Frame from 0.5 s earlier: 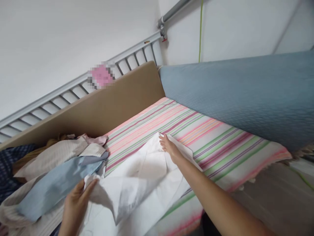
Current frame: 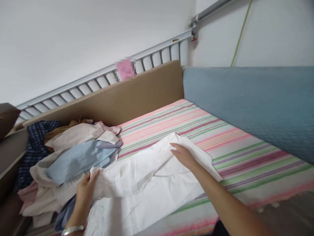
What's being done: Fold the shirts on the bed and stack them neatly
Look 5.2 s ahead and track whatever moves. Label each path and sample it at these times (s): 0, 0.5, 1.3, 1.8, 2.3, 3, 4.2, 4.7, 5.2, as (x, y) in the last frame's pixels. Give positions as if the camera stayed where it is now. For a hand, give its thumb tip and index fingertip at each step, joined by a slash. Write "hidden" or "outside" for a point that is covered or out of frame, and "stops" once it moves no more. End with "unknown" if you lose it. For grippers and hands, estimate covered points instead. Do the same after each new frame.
white button-up shirt: (150, 184) (159, 183) (152, 182) (147, 179) (176, 167) (175, 166) (179, 171) (177, 169) (152, 196)
right hand: (172, 149)/(169, 144) (164, 158)/(160, 152) (147, 191)/(142, 180) (148, 181)/(144, 170) (191, 137)/(175, 142) (195, 148)/(185, 138) (188, 153)/(191, 144) (198, 154)/(198, 145) (198, 182)/(195, 169)

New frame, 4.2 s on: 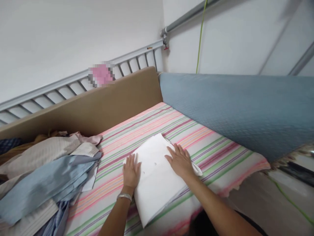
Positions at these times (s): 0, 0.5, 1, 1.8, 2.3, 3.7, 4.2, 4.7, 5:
white button-up shirt: (159, 176) (156, 174) (131, 209) (133, 210) (107, 171) (123, 208) (122, 208) (121, 210) (121, 211)
left hand: (138, 165)/(134, 157) (143, 193)/(143, 190) outside/(110, 228) (97, 223)/(102, 223) (71, 194)/(79, 181) outside/(77, 228) outside/(77, 232) stops
right hand: (166, 156)/(168, 147) (175, 156)/(174, 147) (175, 184)/(172, 171) (147, 179)/(147, 183) (125, 158)/(128, 148) (147, 179)/(148, 174) (145, 168)/(141, 179) (139, 176)/(140, 179) (137, 181)/(143, 177)

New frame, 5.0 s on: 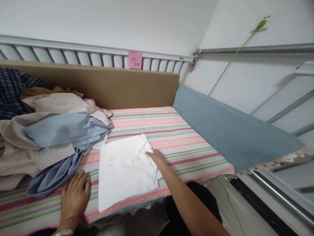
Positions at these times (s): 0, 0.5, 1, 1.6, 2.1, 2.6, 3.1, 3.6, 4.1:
left hand: (88, 181)/(87, 173) (88, 181)/(87, 173) (88, 182)/(87, 173) (88, 181)/(86, 173) (146, 172)/(146, 159) (145, 172)/(145, 158) (143, 157)/(142, 158) (144, 154)/(144, 158) (145, 153)/(144, 157)

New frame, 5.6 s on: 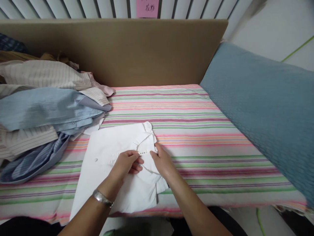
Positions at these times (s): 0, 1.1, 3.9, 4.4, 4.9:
white button-up shirt: (118, 169) (117, 169) (194, 131) stops
left hand: (140, 153)/(140, 156) (142, 153)/(140, 156) (90, 171)/(91, 161) (90, 171)/(92, 161) (87, 175)/(90, 163)

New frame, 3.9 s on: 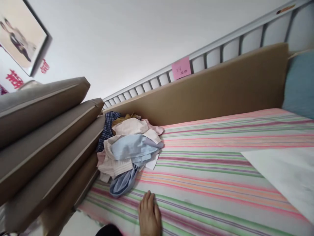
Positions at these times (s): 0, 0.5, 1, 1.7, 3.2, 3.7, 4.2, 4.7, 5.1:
white pinstriped shirt with blue label: (119, 147) (119, 147) (119, 147) (119, 147) (118, 149) (116, 150) (125, 161) (137, 177) (143, 176)
left hand: (154, 206)/(153, 195) (154, 206)/(154, 195) (152, 208)/(153, 196) (127, 173)/(128, 169) (108, 159)/(105, 155) (108, 158)/(107, 153) unknown

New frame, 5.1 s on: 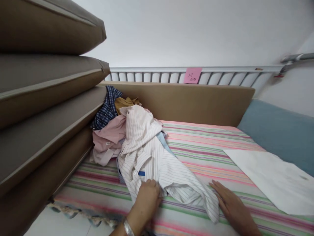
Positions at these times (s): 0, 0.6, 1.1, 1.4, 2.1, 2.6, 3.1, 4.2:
white pinstriped shirt with blue label: (150, 161) (147, 158) (158, 152) (162, 152) (159, 151) (157, 149) (155, 148) (154, 148)
left hand: (158, 196)/(159, 191) (163, 190)/(166, 190) (189, 178)/(191, 172) (191, 178)/(196, 175) (183, 175)/(186, 170) (175, 176)/(176, 169) (169, 169)/(169, 174) (164, 168)/(163, 173)
right hand: (215, 195)/(209, 184) (169, 180)/(168, 179) (197, 164)/(188, 164) (198, 168)/(188, 166) (189, 171)/(180, 162) (183, 178)/(175, 166) (177, 172)/(174, 166) (176, 173)/(172, 169)

